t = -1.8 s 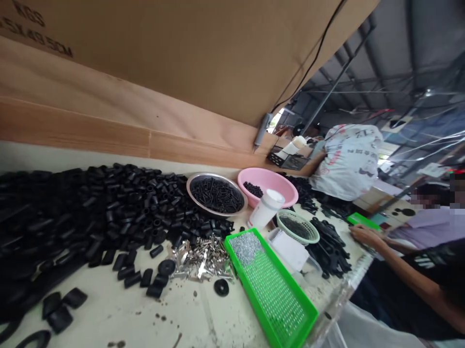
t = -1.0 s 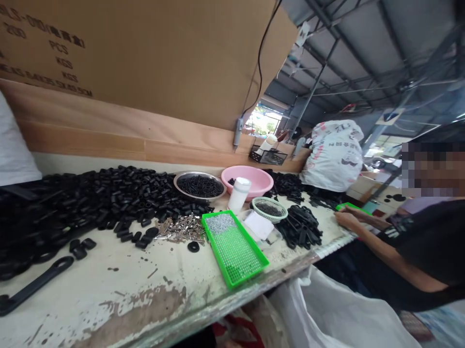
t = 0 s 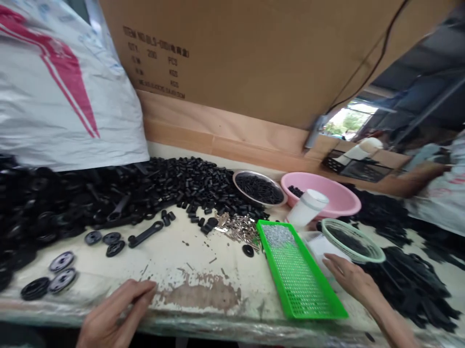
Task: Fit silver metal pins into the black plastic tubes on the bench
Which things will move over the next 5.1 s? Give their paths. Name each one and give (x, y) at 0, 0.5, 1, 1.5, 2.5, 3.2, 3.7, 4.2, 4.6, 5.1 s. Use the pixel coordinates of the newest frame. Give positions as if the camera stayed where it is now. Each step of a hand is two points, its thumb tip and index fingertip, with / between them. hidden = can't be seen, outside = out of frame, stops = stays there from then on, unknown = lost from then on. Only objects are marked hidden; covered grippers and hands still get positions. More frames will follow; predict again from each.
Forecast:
right hand: (327, 262)/(325, 257) (201, 236)/(199, 228) (218, 205)/(218, 200) (233, 197)/(231, 198) (246, 192)/(256, 187) (248, 193)/(255, 190) (257, 197)/(253, 198) (241, 212)/(240, 212) (241, 214)/(240, 212) (282, 262)/(278, 244)

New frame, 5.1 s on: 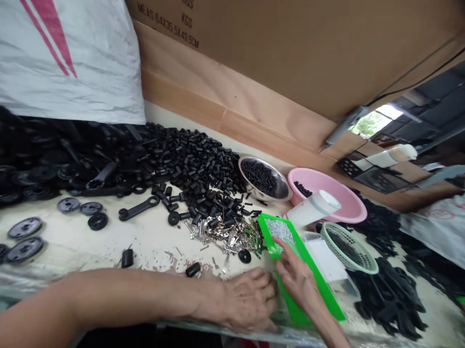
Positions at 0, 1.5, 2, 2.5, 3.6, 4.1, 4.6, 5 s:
black plastic tube: (127, 258) (127, 258) (127, 258) (127, 258) (191, 230) (187, 224) hidden hidden
right hand: (278, 260)/(275, 240) (272, 266)/(271, 247) (274, 212)/(272, 209) (239, 210)/(238, 200) unknown

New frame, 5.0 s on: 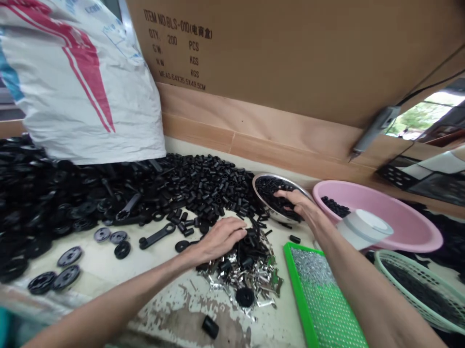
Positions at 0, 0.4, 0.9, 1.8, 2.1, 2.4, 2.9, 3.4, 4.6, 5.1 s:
black plastic tube: (210, 327) (213, 337) (190, 281) (190, 276) (188, 260) (219, 252) (217, 273) (210, 270) (208, 286) (207, 289)
silver metal pin: hidden hidden hidden hidden (211, 281) (226, 276) (225, 277) (216, 276) (208, 286) (209, 294)
left hand: (245, 231)/(250, 228) outside/(216, 347) (186, 285)/(189, 286) (178, 275)/(183, 273) (178, 263)/(181, 263) (222, 248)/(224, 250) (208, 272)/(212, 265) (199, 271)/(204, 267) (198, 284)/(204, 279) (195, 292)/(207, 282)
right hand: (275, 193)/(275, 194) (255, 210)/(250, 200) (258, 229)/(253, 225) (244, 242)/(245, 232) (210, 288)/(216, 281) (224, 282)/(229, 277) (229, 283)/(233, 275) (223, 288)/(227, 277) (211, 294)/(210, 292) (211, 295)/(211, 303)

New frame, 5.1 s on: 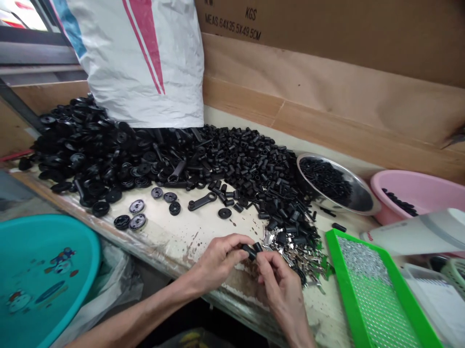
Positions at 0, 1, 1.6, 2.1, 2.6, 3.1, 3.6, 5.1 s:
black plastic tube: (248, 251) (243, 257) (242, 262) (242, 260) (242, 261) (246, 267) (235, 261) hidden
silver metal pin: (255, 256) (251, 260) (248, 263) hidden hidden hidden hidden hidden
left hand: (246, 252)/(255, 246) (243, 262)/(252, 256) (238, 261)/(252, 262) (240, 260)/(251, 256) (240, 260)/(251, 261) (241, 264)/(255, 271) (229, 262)/(239, 262) (158, 251)/(203, 229)
right hand: (259, 257)/(255, 264) (256, 264)/(251, 263) (252, 265)/(249, 277) (253, 262)/(249, 275) (251, 267)/(247, 277) (251, 266)/(248, 286) (270, 276)/(259, 269) (186, 278)/(192, 281)

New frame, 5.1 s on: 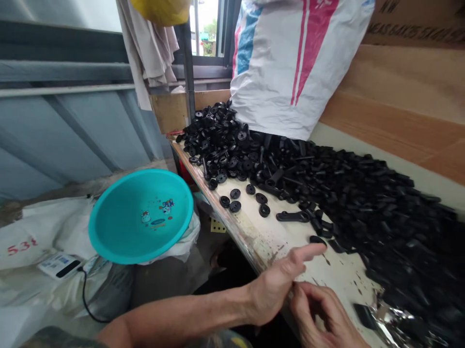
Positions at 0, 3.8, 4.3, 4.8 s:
left hand: (289, 243)/(321, 245) (224, 248)/(220, 260) (326, 309)/(347, 296) (349, 262)/(359, 257)

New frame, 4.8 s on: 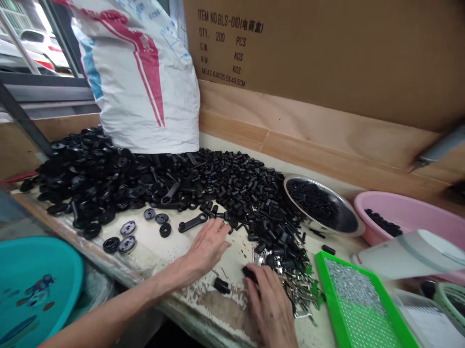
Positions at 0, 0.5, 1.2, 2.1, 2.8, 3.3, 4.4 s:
black plastic tube: hidden (229, 225) (232, 239) (233, 243) (234, 248) (236, 248) (229, 248)
left hand: (229, 245)/(235, 237) (230, 220)/(232, 221) (235, 240)/(240, 237) (235, 247)/(242, 243) (234, 249)/(243, 246) (233, 249)/(243, 248) (228, 253)/(237, 248)
right hand: (250, 277)/(247, 264) (245, 225)/(241, 224) (244, 245)/(239, 242) (243, 246)/(241, 254) (244, 247)/(242, 257) (244, 246)/(243, 258) (239, 250)/(236, 250)

